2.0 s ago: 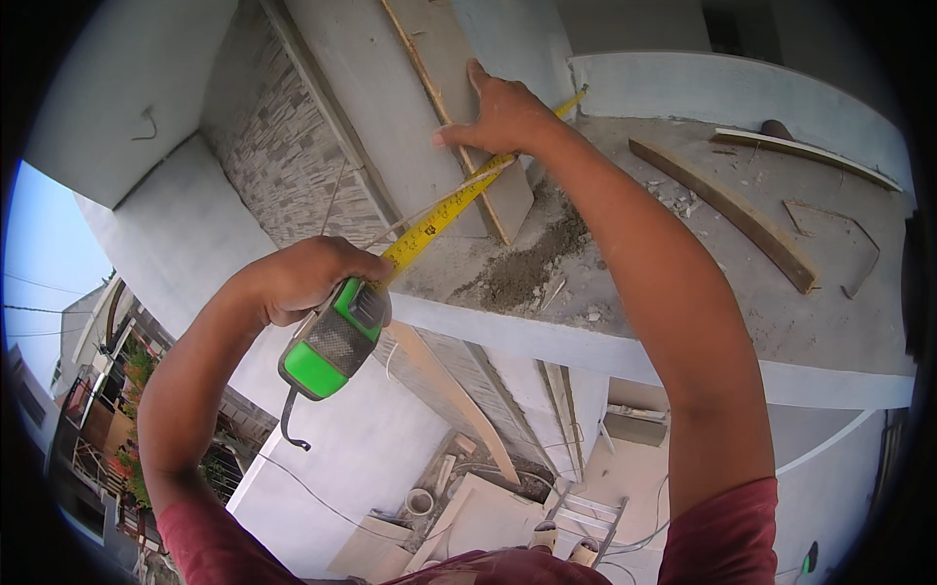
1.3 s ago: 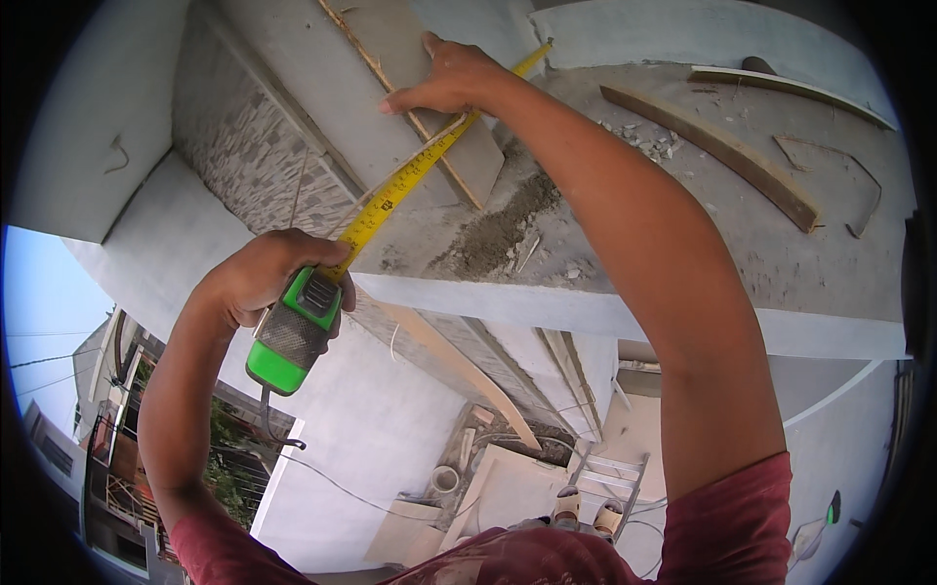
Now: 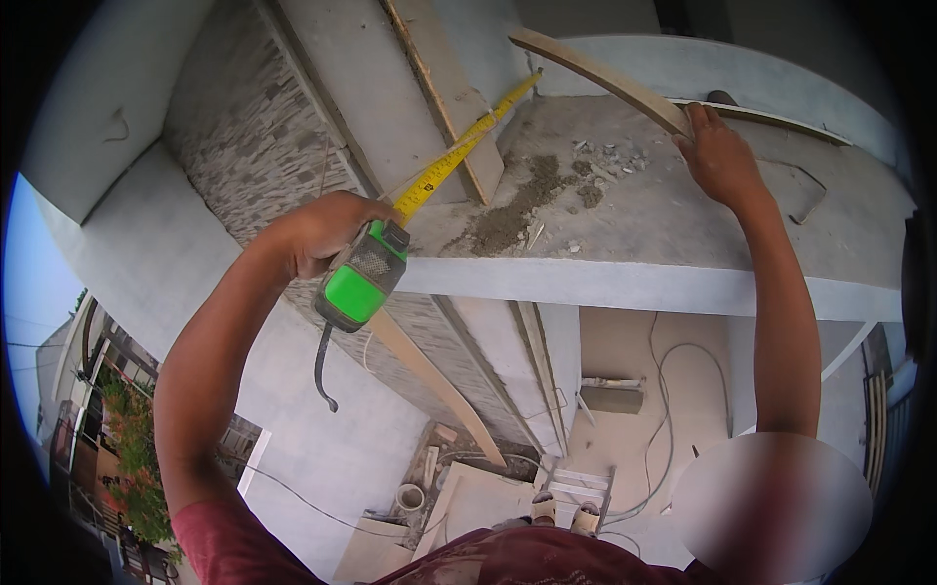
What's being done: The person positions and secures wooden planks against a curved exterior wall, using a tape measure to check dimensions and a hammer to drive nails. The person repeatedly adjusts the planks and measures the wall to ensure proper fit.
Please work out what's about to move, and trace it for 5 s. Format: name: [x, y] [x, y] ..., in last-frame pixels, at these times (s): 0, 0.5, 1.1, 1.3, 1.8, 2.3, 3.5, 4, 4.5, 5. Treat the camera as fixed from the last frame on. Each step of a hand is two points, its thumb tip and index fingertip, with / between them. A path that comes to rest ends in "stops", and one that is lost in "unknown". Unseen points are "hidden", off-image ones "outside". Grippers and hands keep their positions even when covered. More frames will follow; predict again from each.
green and black tape measure: [362, 275] [361, 273] [356, 270] [357, 274] [370, 275] [372, 277] [566, 201] [574, 191] [581, 182] [581, 182]
short wooden stick: [622, 88] [536, 92] [547, 78] [510, 69] [503, 5] outside [705, 155] [693, 151] [681, 147] [681, 147]
bent metal rod clamp: [798, 175] [798, 175] [798, 175] [798, 175] [798, 175] [798, 175] [798, 175] [794, 168] [790, 160] [749, 34]
left hand: [395, 211]/[392, 234] [393, 210]/[391, 241] [390, 210]/[389, 242] [391, 216]/[391, 244] [402, 222]/[404, 240] [402, 220]/[402, 238] [579, 149]/[551, 178] [571, 118]/[548, 127] [572, 116]/[546, 118] [632, 130]/[614, 115]
right hand: [682, 141]/[692, 119] [596, 103]/[594, 81] [585, 89]/[589, 75] [582, 92]/[583, 68] [570, 52]/[587, 28] [596, 53]/[623, 46] [735, 134]/[747, 136] unknown

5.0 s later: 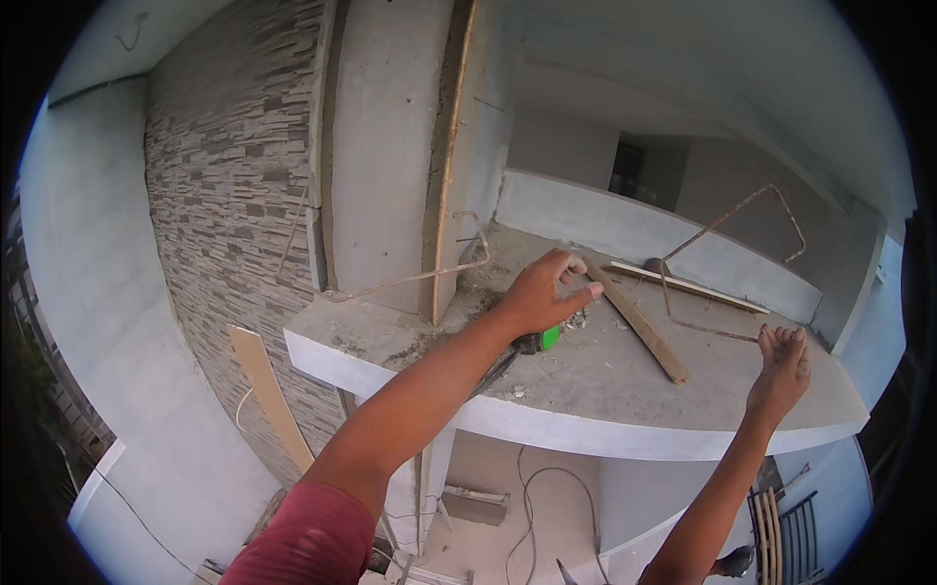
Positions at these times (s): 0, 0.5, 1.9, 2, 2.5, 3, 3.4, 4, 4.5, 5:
green and black tape measure: [537, 336] [537, 336] [537, 336] [537, 336] [537, 336] [582, 309] [496, 514] outside [104, 423] [117, 251]
bent metal rod clamp: [720, 234] [637, 230] [662, 207] [642, 227] [637, 291] [628, 303] [619, 314] stops
left hand: [593, 295]/[579, 276] [581, 261]/[590, 283] [426, 55]/[409, 64] [379, 38]/[358, 45] [592, 289]/[558, 256] [602, 326]/[572, 289] [510, 524]/[513, 446] outside/[382, 563] [106, 372]/[108, 384] [156, 202]/[146, 215]
right hand: [800, 332]/[782, 334] [738, 323]/[746, 290] [653, 298]/[660, 293] [632, 309]/[639, 304] [626, 331]/[631, 326] [637, 313]/[644, 312] [594, 369]/[593, 372] [443, 471]/[455, 467] [582, 368]/[602, 354] [576, 383]/[600, 362]

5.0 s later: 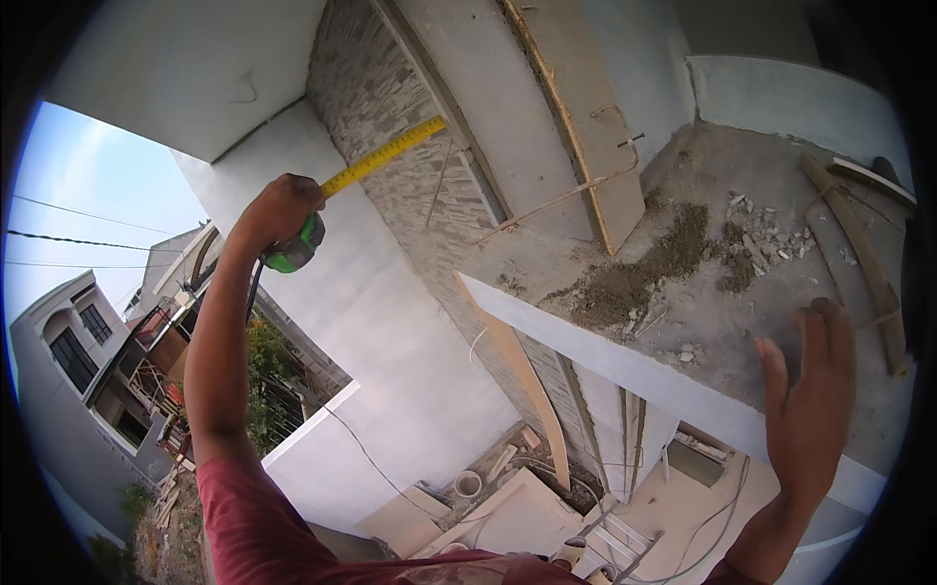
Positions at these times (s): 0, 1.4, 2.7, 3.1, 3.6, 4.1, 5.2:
green and black tape measure: [293, 241] [294, 246] [201, 78] [189, 70] [302, 172] [688, 323] [764, 287]
left hand: [309, 198]/[308, 208] [315, 195]/[311, 208] [215, 38]/[215, 41] [206, 29]/[203, 34] [283, 116]/[295, 129] [714, 169]/[712, 164] [393, 3]/[415, 36]
right hand: [776, 348]/[812, 319] [762, 369]/[796, 334] [756, 376]/[791, 336] [754, 379]/[792, 341] [760, 374]/[796, 342] [714, 466]/[778, 295] [759, 308]/[795, 268]

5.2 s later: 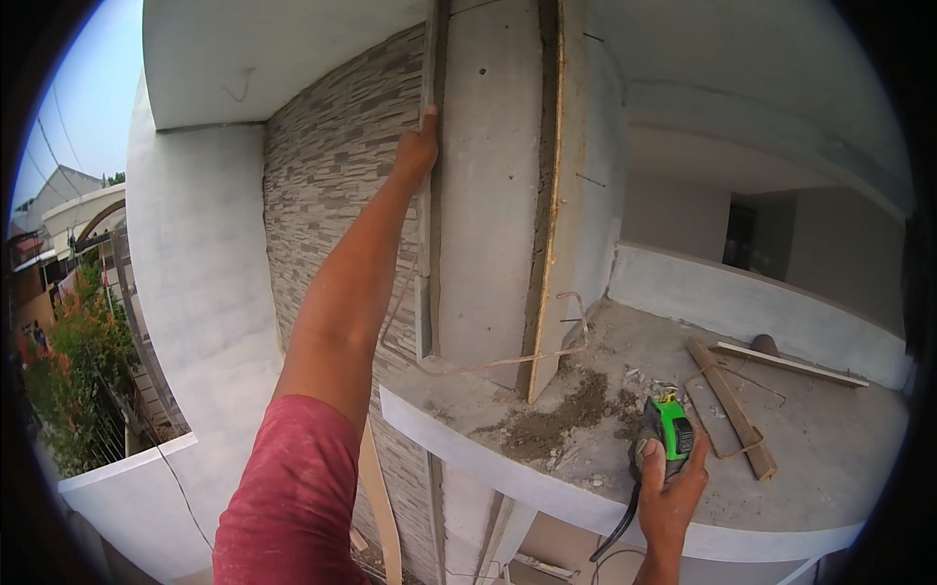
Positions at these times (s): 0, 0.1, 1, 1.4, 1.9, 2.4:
left hand: [433, 105]/[419, 140] [435, 106]/[422, 143] [440, 112]/[412, 141] [440, 172]/[419, 199] [444, 178]/[426, 211] [446, 177]/[428, 217]

